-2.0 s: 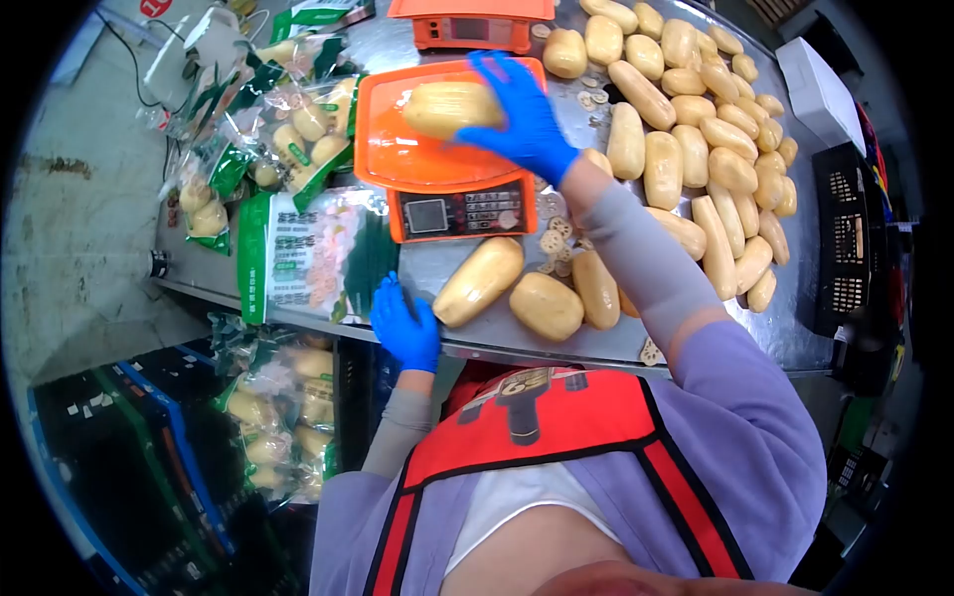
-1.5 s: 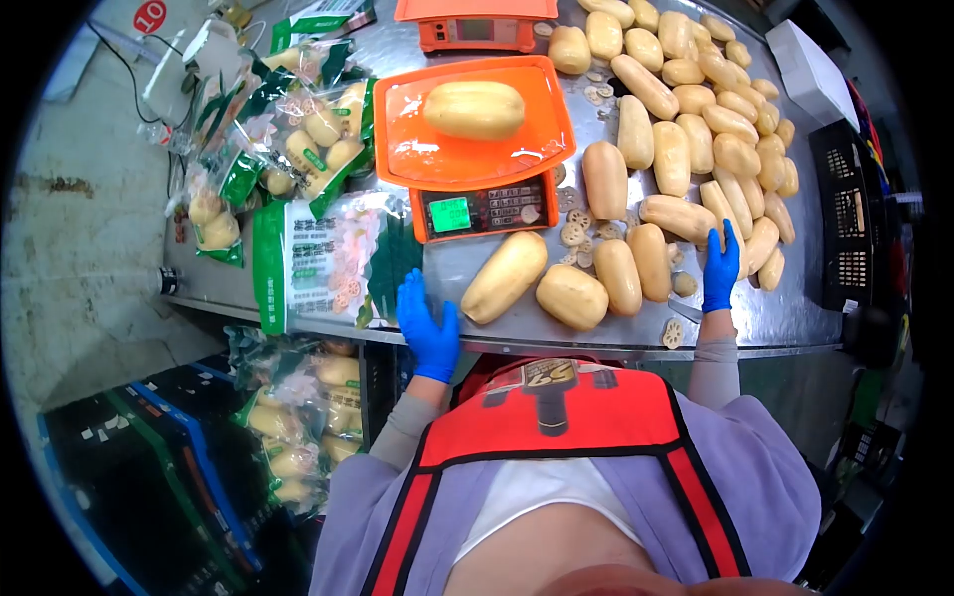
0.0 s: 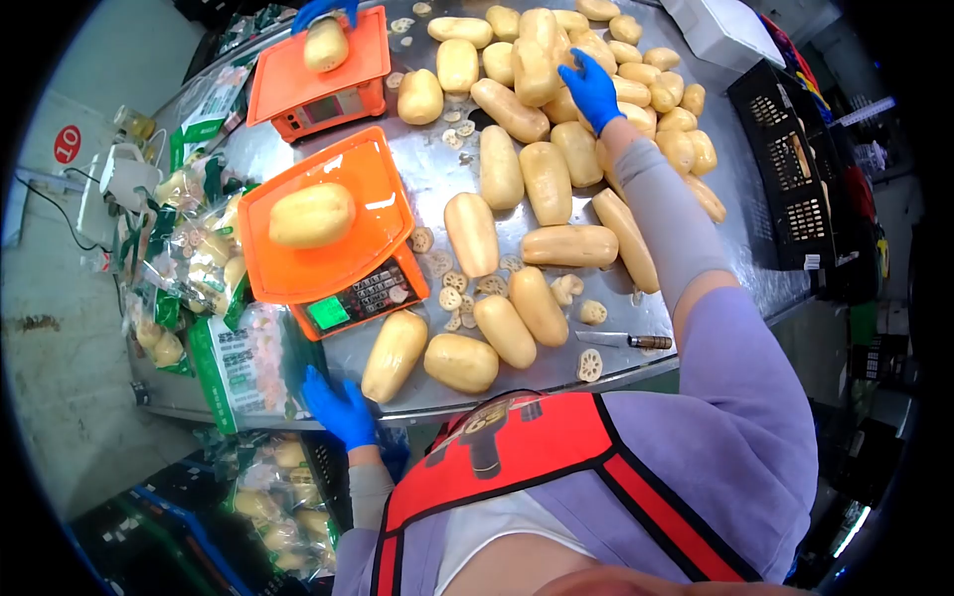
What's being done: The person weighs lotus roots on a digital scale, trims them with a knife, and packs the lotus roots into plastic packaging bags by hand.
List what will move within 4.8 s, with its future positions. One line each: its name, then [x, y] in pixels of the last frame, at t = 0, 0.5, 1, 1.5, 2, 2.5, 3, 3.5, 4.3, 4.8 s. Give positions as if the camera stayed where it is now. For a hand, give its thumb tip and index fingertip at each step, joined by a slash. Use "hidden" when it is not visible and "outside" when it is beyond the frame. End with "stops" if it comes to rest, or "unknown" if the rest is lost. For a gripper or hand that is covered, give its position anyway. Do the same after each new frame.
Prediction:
thick yellowish lotus root: hidden hidden hidden [596, 136] [518, 239] [528, 242] stops
short tan lotus root: [630, 150] [630, 150] [630, 150] [630, 150] [630, 150] [622, 150] [728, 279] stops
stubby barrel-shaped lotus root: [675, 150] [675, 150] [675, 150] [675, 150] [675, 150] [675, 150] [675, 150] [675, 149] [619, 280] [611, 300]
right hand: [556, 69]/[572, 51] [530, 25]/[544, 18] [541, 19]/[554, 17] [620, 125]/[591, 115] [532, 216]/[546, 188] [617, 162]/[616, 126] [722, 257]/[744, 260] [672, 148]/[699, 130] [636, 291]/[644, 258] [619, 173]/[623, 154]

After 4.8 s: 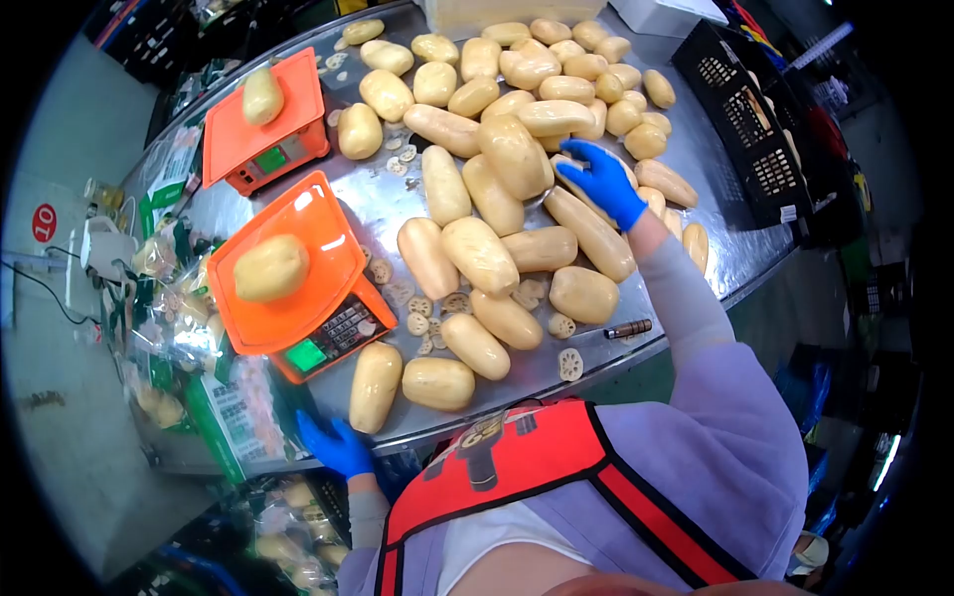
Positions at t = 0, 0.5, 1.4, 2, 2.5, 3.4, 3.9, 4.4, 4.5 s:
rounded tan lotus root: [534, 70] [470, 58] [513, 50] hidden hidden hidden hidden hidden hidden
large thick tan lotus root: [516, 155] [516, 155] [516, 155] [518, 196] [539, 222] [550, 232] [549, 238] stops
left hand: [335, 423]/[301, 413] [334, 419]/[302, 413] [333, 419]/[303, 410] [338, 423]/[302, 411] [312, 423]/[281, 404] [302, 417]/[265, 409] stops
right hand: [560, 169]/[563, 148] [468, 61]/[481, 47] [514, 42]/[522, 31] [502, 247]/[520, 177] [529, 242]/[553, 194] [604, 145]/[609, 135] [553, 206]/[560, 182] [529, 274]/[566, 218] [537, 271]/[574, 221]

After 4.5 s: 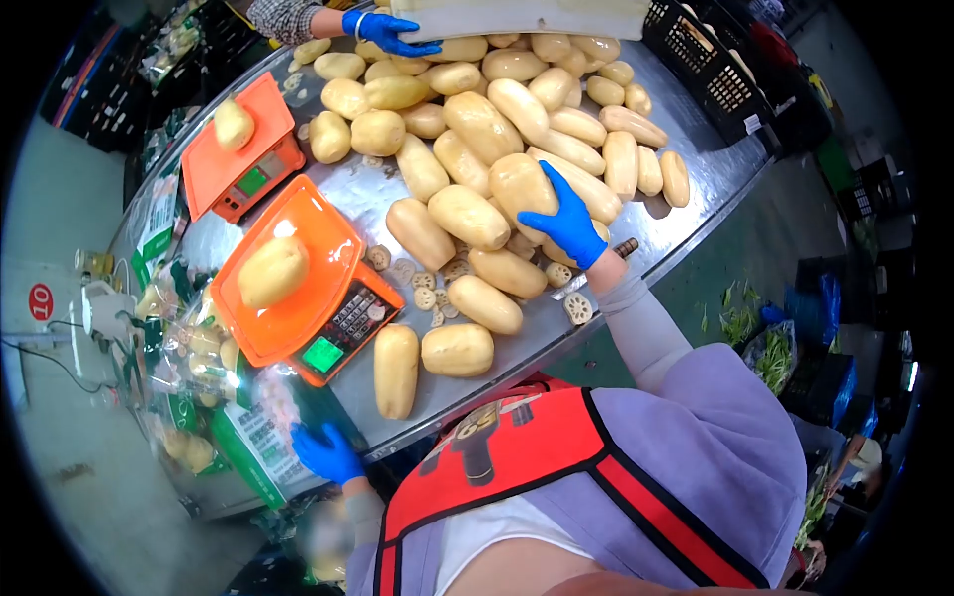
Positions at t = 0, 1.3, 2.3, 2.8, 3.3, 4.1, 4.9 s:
large thick tan lotus root: [523, 192] [655, 193] hidden hidden [650, 197] stops
small oval lotus root: hidden hidden [554, 86] [560, 90] [342, 203] [290, 208] [290, 212]
right hand: [524, 216]/[547, 165] [658, 196]/[683, 185] [529, 73]/[567, 73] [544, 91]/[579, 66] [344, 221]/[331, 162] [362, 175]/[355, 162] [304, 236]/[272, 202]

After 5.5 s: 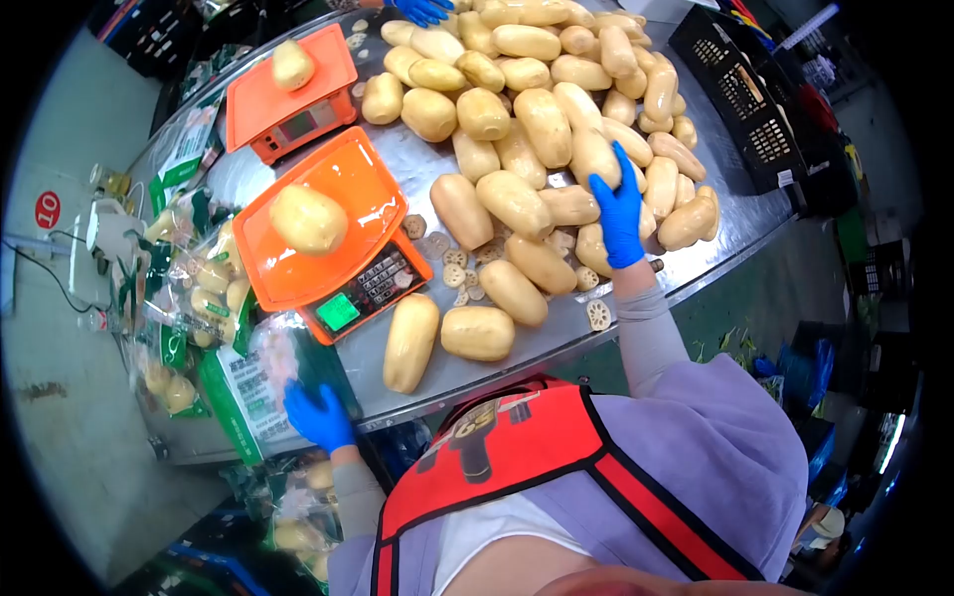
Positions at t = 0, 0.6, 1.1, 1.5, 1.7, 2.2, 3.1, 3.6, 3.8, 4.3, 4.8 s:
slim pinkish lotus root: [617, 52] [617, 52] [614, 49] [623, 99] [631, 131] [625, 129] [626, 140] stops
small egg-shaped lotus root: hidden hidden hidden hidden [631, 79] [631, 79] [618, 71] [401, 125] [318, 177] [287, 237] [287, 237]
right hand: [588, 177]/[611, 145] [590, 154]/[605, 127] [606, 65]/[632, 39] [618, 111]/[641, 89] [634, 142]/[646, 130] [623, 148]/[641, 128] [620, 82]/[621, 59] [424, 140]/[425, 91] [343, 187]/[330, 141] [428, 211]/[423, 180] [371, 261]/[362, 221]

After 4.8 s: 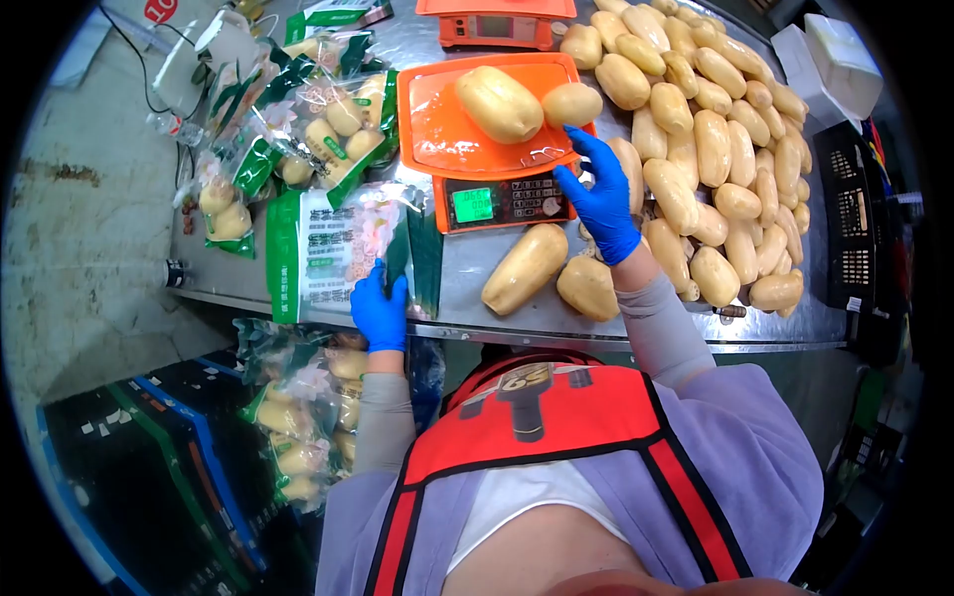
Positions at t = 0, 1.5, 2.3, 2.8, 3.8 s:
plump pale lotus root: [498, 104] [498, 104] [432, 221] [412, 212] [429, 250]
left hand: [404, 281]/[379, 264] [416, 278]/[386, 263] [381, 255]/[347, 202] [385, 267]/[386, 228] [409, 266]/[369, 192]
right hand: [559, 171]/[570, 132] [548, 120]/[535, 77] [475, 159]/[439, 171] [416, 286]/[402, 217] [480, 281]/[429, 225]

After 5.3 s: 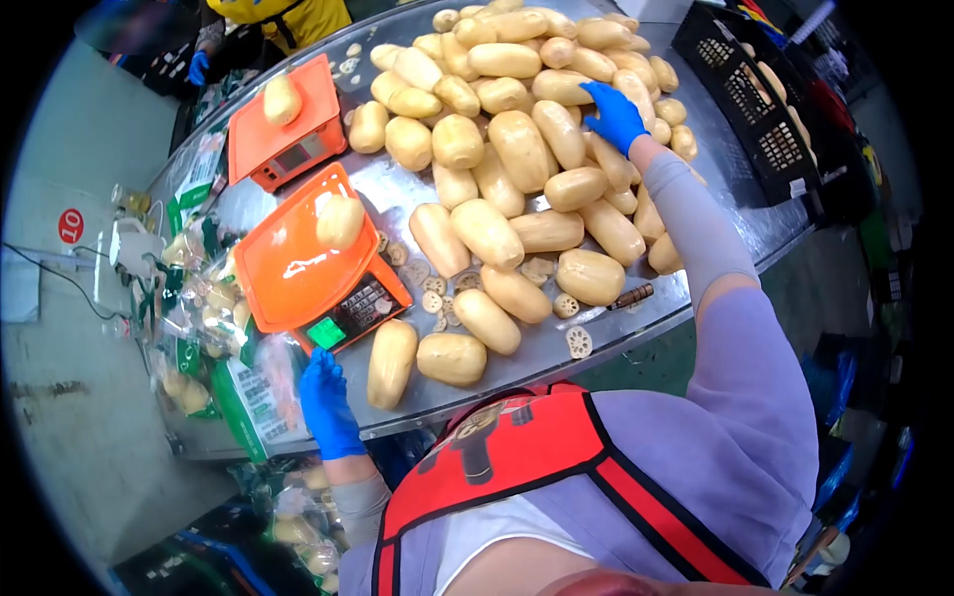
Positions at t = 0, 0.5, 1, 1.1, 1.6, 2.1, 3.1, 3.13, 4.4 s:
small egg-shaped lotus root: [340, 222] [340, 222] [340, 222] [340, 222] [340, 222] [410, 177] [391, 211] [388, 214] hidden
large cream lotus root: [632, 98] [560, 82] [549, 93] [503, 137] [312, 386] [271, 260] [284, 258] [284, 258] [539, 135]
left hand: [313, 369]/[317, 351] [310, 385]/[314, 372] [318, 359]/[322, 345] [316, 361]/[320, 342] [296, 414]/[328, 370] [297, 276]/[244, 255] [302, 419]/[286, 411] [303, 418]/[288, 410] [275, 311]/[281, 301]
right hand: [589, 117]/[582, 86] [562, 100]/[567, 65] [555, 105]/[556, 77] [516, 145]/[509, 116] [325, 326]/[303, 281] [396, 200]/[406, 148] [383, 224]/[373, 187] [370, 232]/[357, 195] [535, 151]/[550, 113]

